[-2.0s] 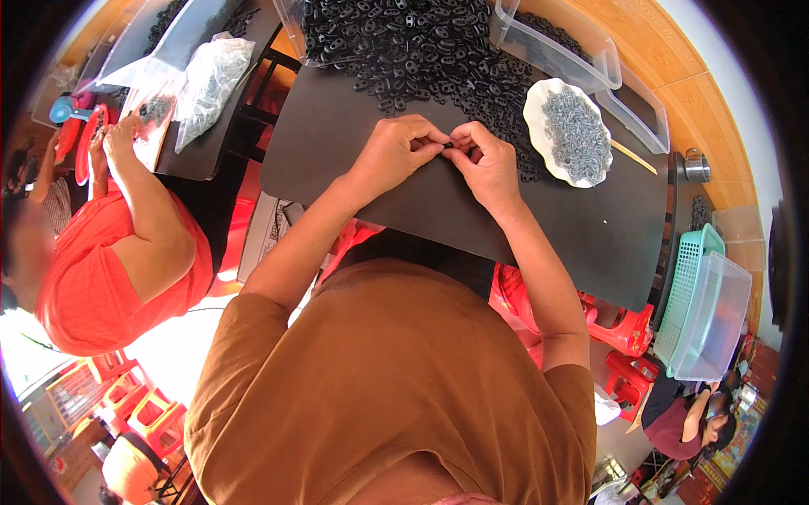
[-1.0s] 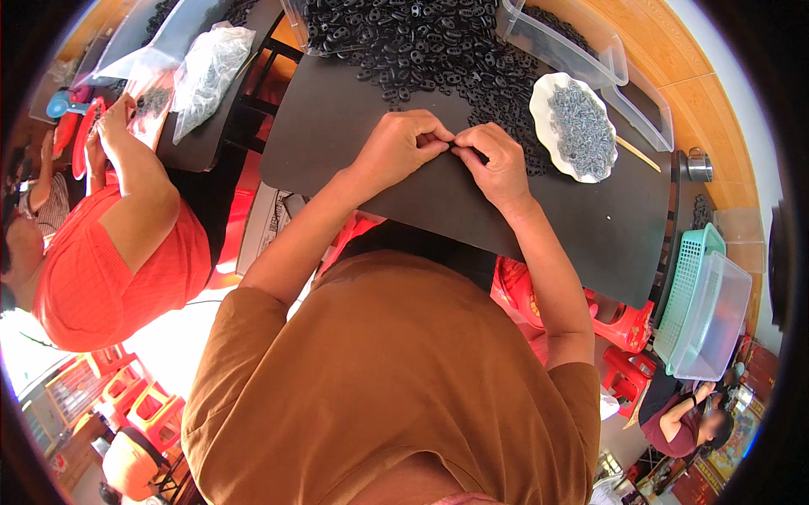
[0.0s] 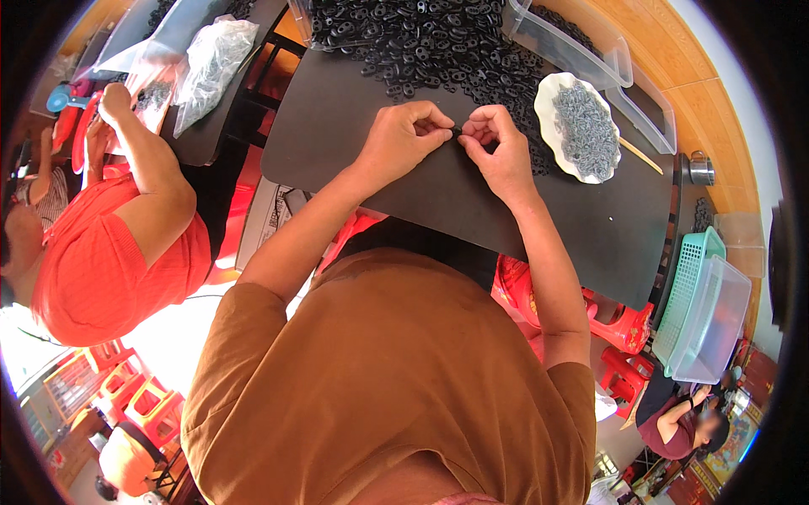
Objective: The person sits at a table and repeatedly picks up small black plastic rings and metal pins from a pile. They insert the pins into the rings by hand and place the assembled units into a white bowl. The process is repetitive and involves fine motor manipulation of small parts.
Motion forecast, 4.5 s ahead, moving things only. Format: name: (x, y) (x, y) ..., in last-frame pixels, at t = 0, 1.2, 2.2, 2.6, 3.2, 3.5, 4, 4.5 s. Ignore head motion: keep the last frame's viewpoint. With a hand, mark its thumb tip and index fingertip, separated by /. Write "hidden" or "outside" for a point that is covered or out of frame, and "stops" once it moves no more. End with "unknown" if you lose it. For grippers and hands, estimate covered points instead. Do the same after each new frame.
left hand: (446, 133)/(445, 125) (450, 131)/(451, 126) (451, 135)/(450, 134) (450, 137)/(451, 133) (457, 156)/(461, 148) (392, 112)/(392, 99) (419, 116)/(423, 106) (470, 126)/(470, 117)
right hand: (462, 137)/(473, 120) (463, 137)/(466, 125) (467, 141)/(469, 137) (467, 142)/(470, 137) (586, 27)/(598, 13) (565, 105)/(566, 99) (536, 115)/(537, 110) (561, 130)/(562, 130)

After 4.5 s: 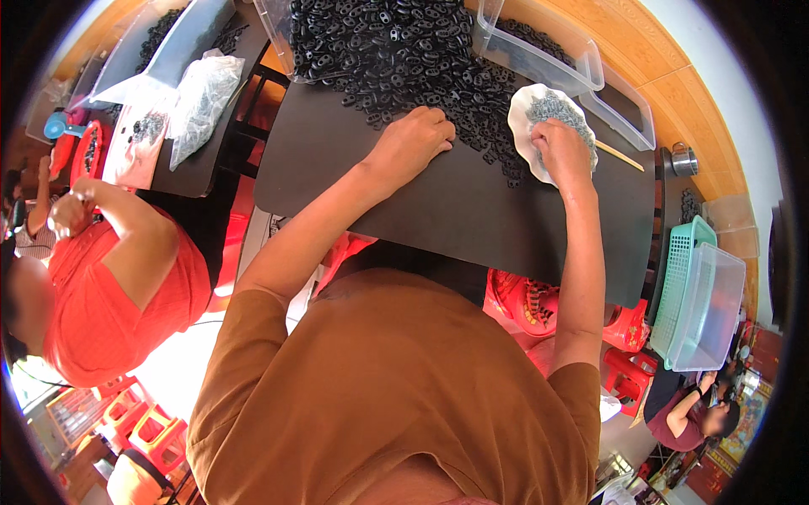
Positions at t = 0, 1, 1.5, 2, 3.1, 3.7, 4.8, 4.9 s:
small black plastic ring: hidden (464, 130) (488, 132) (509, 129) (484, 121) stops
small metal pin: hidden hidden (532, 126) (513, 126) (487, 118) hidden hidden hidden
left hand: (448, 146)/(447, 138) (460, 131)/(463, 126) (484, 129)/(487, 126) (508, 123)/(506, 125) (482, 117)/(484, 115) (481, 115)/(482, 112) (477, 125)/(479, 116) (477, 123)/(478, 113)
right hand: (537, 141)/(538, 141) (547, 133)/(547, 128) (536, 127)/(537, 123) (510, 130)/(514, 128) (490, 119)/(489, 114) (493, 120)/(492, 115) (489, 122)/(490, 119) (488, 124)/(489, 121)

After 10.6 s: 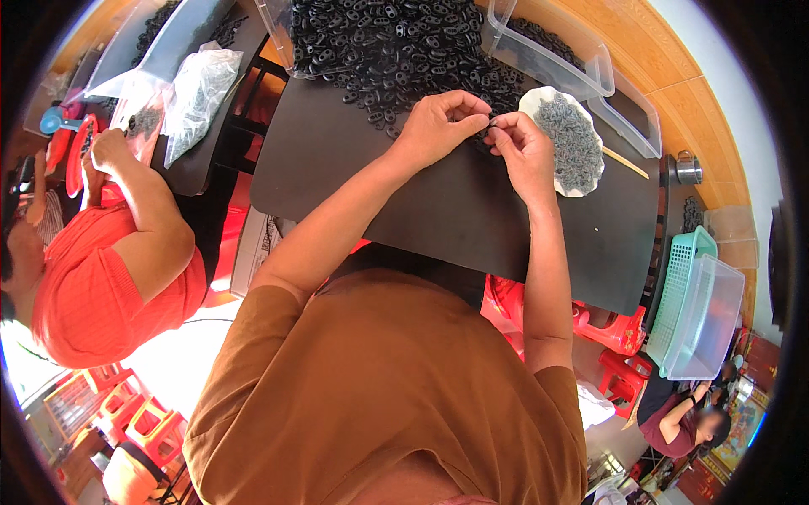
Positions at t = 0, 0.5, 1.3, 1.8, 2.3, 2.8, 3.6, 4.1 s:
small black plastic ring: (490, 122) (488, 120) (494, 123) (476, 132) (471, 136) (469, 135) (458, 136) (455, 137)
small black plastic ring: hidden hidden hidden (393, 131) (414, 128) (435, 126) (451, 130) (450, 136)
left hand: (485, 123)/(485, 115) (480, 111)/(482, 112) (486, 119)/(489, 122) (388, 133)/(391, 119) (407, 152)/(415, 141) (432, 130)/(437, 117) (438, 132)/(446, 120) (442, 143)/(448, 130)
right hand: (492, 129)/(492, 127) (489, 127)/(491, 121) (493, 124)/(493, 126) (480, 132)/(476, 125) (477, 137)/(476, 129) (474, 136)/(472, 128) (461, 143)/(461, 136) (452, 148)/(457, 141)

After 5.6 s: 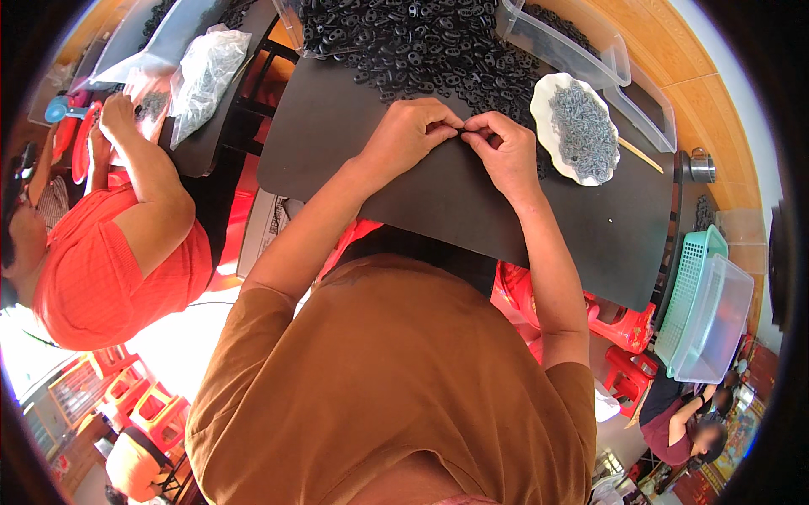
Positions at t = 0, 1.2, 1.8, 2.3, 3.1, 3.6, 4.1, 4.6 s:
small black plastic ring: hidden hidden hidden hidden hidden (477, 138) (482, 125) (472, 96)
left hand: (452, 131)/(459, 121) (453, 133)/(455, 129) (454, 132)/(457, 127) (452, 122)/(458, 118) (478, 124)/(489, 106) (471, 141)/(471, 132) (477, 126)/(480, 115) (468, 101)/(472, 92)
right hand: (467, 135)/(470, 127) (468, 137)/(470, 136) (467, 137)/(469, 136) (507, 111)/(501, 104) (560, 121)/(559, 115) (557, 114)/(558, 109) (561, 113)/(559, 108) (520, 98)/(510, 100)

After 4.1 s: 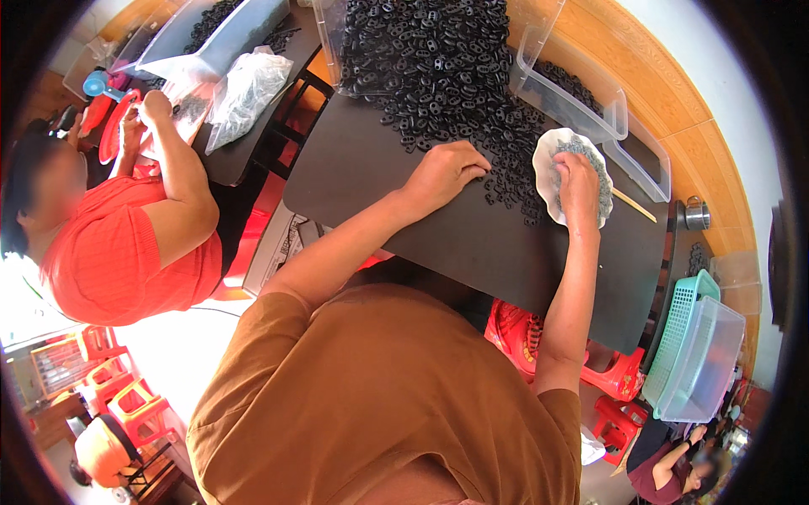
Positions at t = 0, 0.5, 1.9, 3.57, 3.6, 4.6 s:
small black plastic ring: (487, 173) (480, 146) (488, 158) stops
left hand: (483, 173)/(486, 164) (476, 150)/(481, 142) (479, 160)/(482, 157) stops
right hand: (560, 164)/(559, 160) (521, 150)/(513, 151) (498, 157)/(494, 155) (494, 161)/(496, 156) stops

